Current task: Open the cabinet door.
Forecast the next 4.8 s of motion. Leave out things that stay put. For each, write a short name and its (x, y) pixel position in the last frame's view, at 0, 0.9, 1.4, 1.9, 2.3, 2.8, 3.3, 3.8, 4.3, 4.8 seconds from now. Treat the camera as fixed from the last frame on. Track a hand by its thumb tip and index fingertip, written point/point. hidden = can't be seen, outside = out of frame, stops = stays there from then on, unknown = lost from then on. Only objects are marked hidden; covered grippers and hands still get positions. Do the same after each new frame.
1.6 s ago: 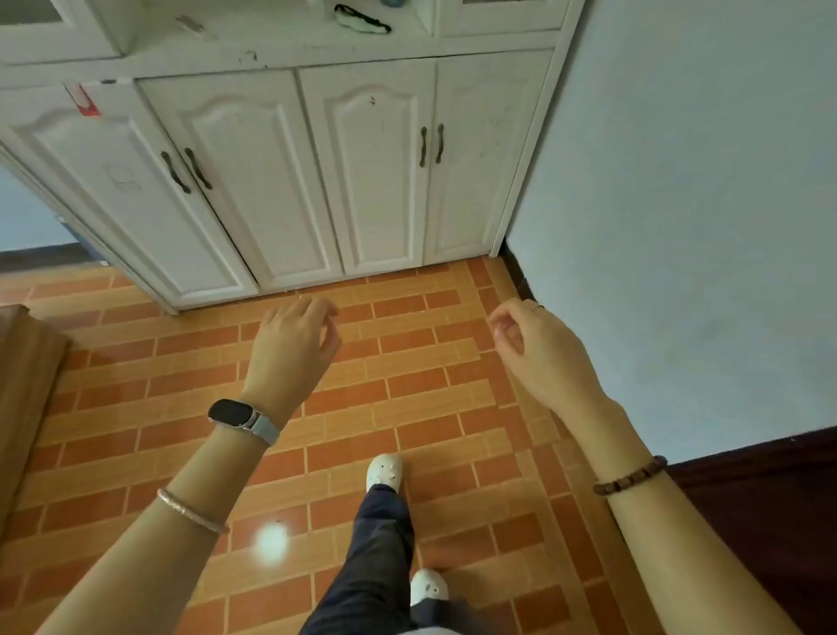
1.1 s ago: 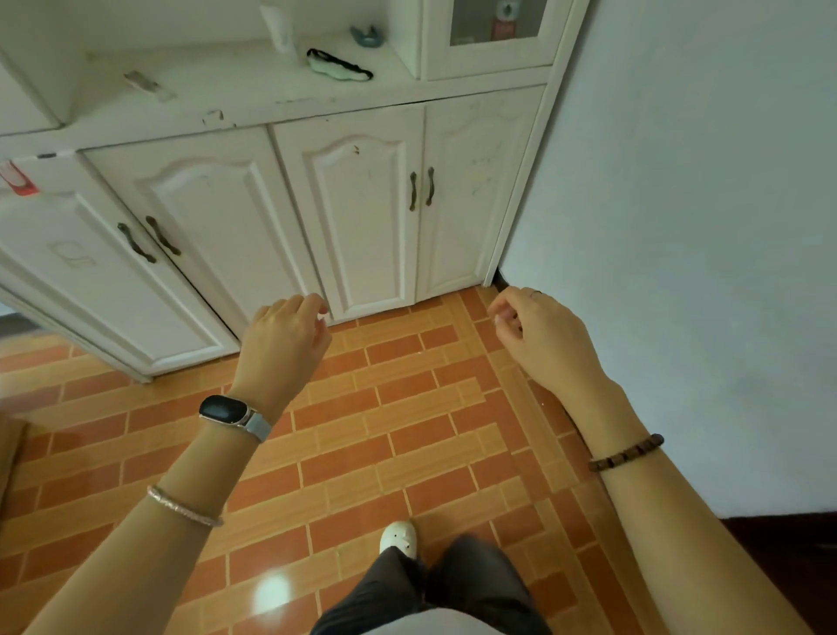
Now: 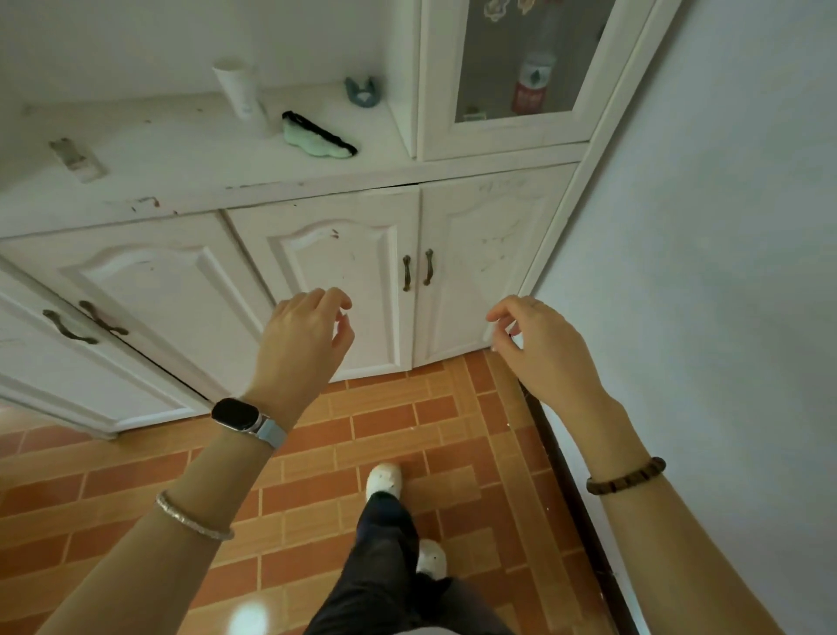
white cabinet door with glass pane: (526, 65) (526, 65) (526, 65) (526, 65) outside outside outside outside outside outside
left hand: (339, 314)/(343, 307) (405, 94)/(408, 89) outside outside outside outside outside outside outside outside
right hand: (499, 324)/(491, 316) (524, 115)/(521, 108) outside outside outside outside outside outside unknown

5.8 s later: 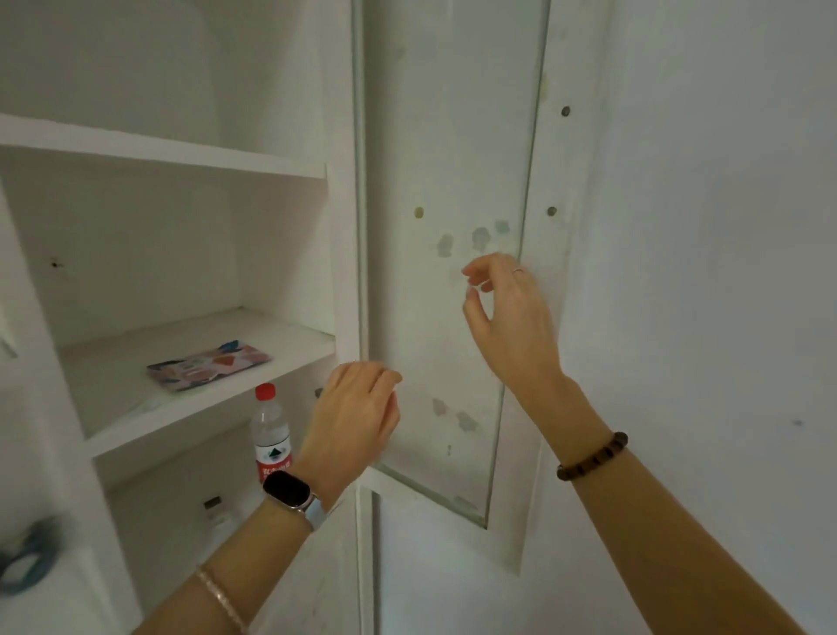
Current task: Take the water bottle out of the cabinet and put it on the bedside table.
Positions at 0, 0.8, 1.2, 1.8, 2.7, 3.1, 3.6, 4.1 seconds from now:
clear water bottle with red cap and label: (271, 439) (271, 439) (271, 439) (263, 404) (279, 413) (248, 462) (297, 612) outside
left hand: (388, 395)/(394, 384) (206, 547)/(214, 535) (247, 507)/(246, 488) (280, 498)/(259, 460) (300, 516)/(279, 468) (286, 555)/(280, 498) outside/(347, 612) outside
right hand: (474, 290)/(469, 273) (310, 467)/(308, 456) (276, 436)/(291, 405) (252, 415)/(265, 401) (265, 432)/(292, 415) (269, 450)/(303, 416) (339, 544)/(390, 508) outside

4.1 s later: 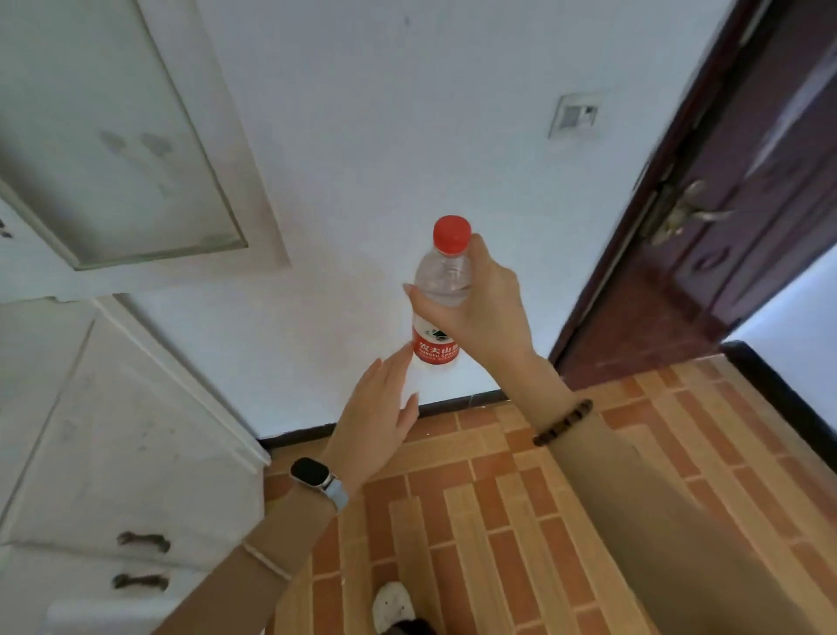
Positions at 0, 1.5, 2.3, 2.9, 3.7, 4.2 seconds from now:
clear water bottle with red cap and label: (442, 293) outside hidden hidden hidden hidden
left hand: (422, 391)/(413, 340) outside unknown
right hand: (406, 288)/(445, 252) outside unknown

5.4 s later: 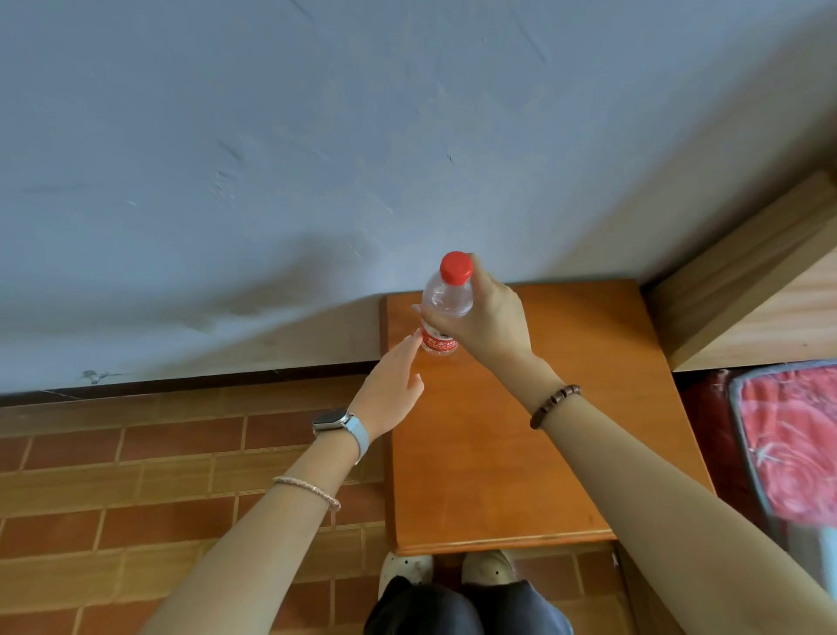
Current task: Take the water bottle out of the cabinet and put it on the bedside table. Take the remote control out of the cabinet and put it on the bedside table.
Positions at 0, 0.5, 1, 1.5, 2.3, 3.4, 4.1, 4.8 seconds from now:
left hand: (423, 370)/(424, 323) (426, 367)/(426, 318) (417, 353)/(423, 313) (380, 312)/(387, 268) unknown
right hand: (415, 304)/(452, 271) (411, 301)/(456, 260) (422, 311)/(465, 256) (585, 259)/(568, 237) unknown

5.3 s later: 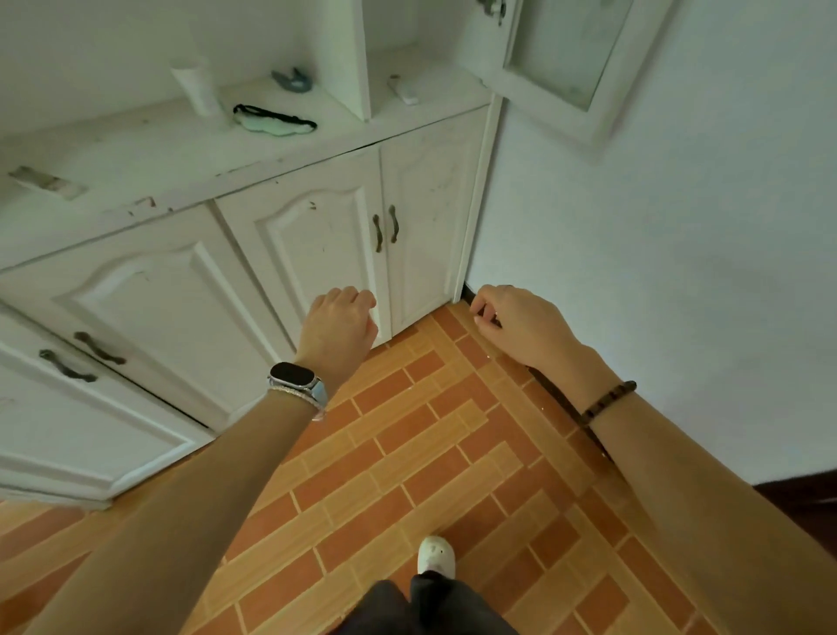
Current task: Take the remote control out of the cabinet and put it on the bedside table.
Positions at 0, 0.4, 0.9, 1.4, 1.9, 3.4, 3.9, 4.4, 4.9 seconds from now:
white remote control: (403, 89) (403, 89) (403, 89) (403, 89) (403, 89) (409, 85) (429, 85) (409, 119) (319, 220)
left hand: (363, 312)/(367, 301) (374, 232)/(378, 226) (394, 132)/(399, 125) (416, 108)/(420, 104) (414, 106)/(415, 100) (407, 120)/(404, 102) (408, 84)/(406, 71) (391, 126)/(384, 107) (313, 239)/(292, 222)
right hand: (480, 315)/(475, 311) (477, 225)/(473, 220) (464, 119)/(464, 113) (474, 90)/(472, 86) (451, 78)/(449, 75) (415, 85)/(421, 77) (442, 91)/(438, 73) (426, 121)/(416, 100) (349, 216)/(324, 196)

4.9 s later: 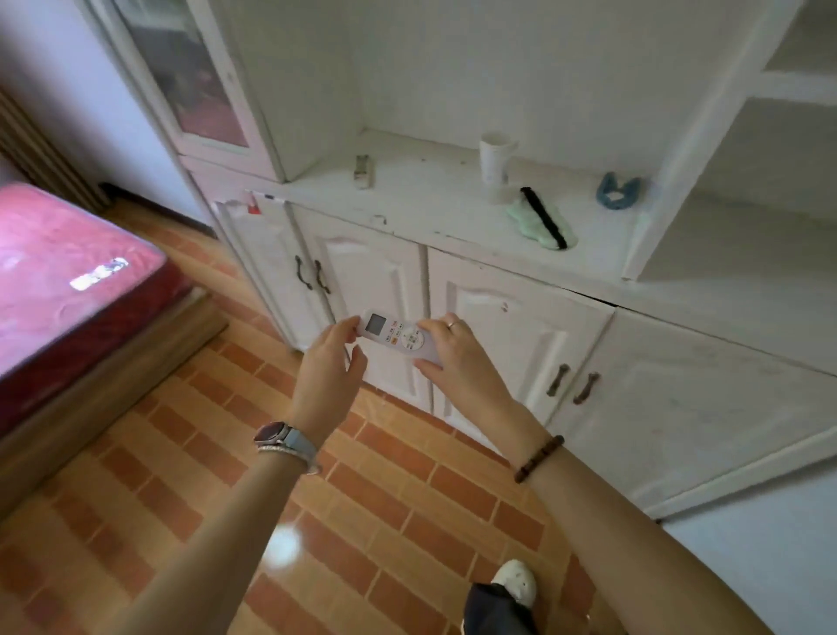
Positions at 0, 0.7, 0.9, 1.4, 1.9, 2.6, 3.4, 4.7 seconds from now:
white remote control: (399, 336) outside outside outside outside outside outside outside
left hand: (356, 347)/(360, 320) outside outside outside outside outside outside outside
right hand: (415, 358)/(419, 323) outside outside outside outside outside outside outside

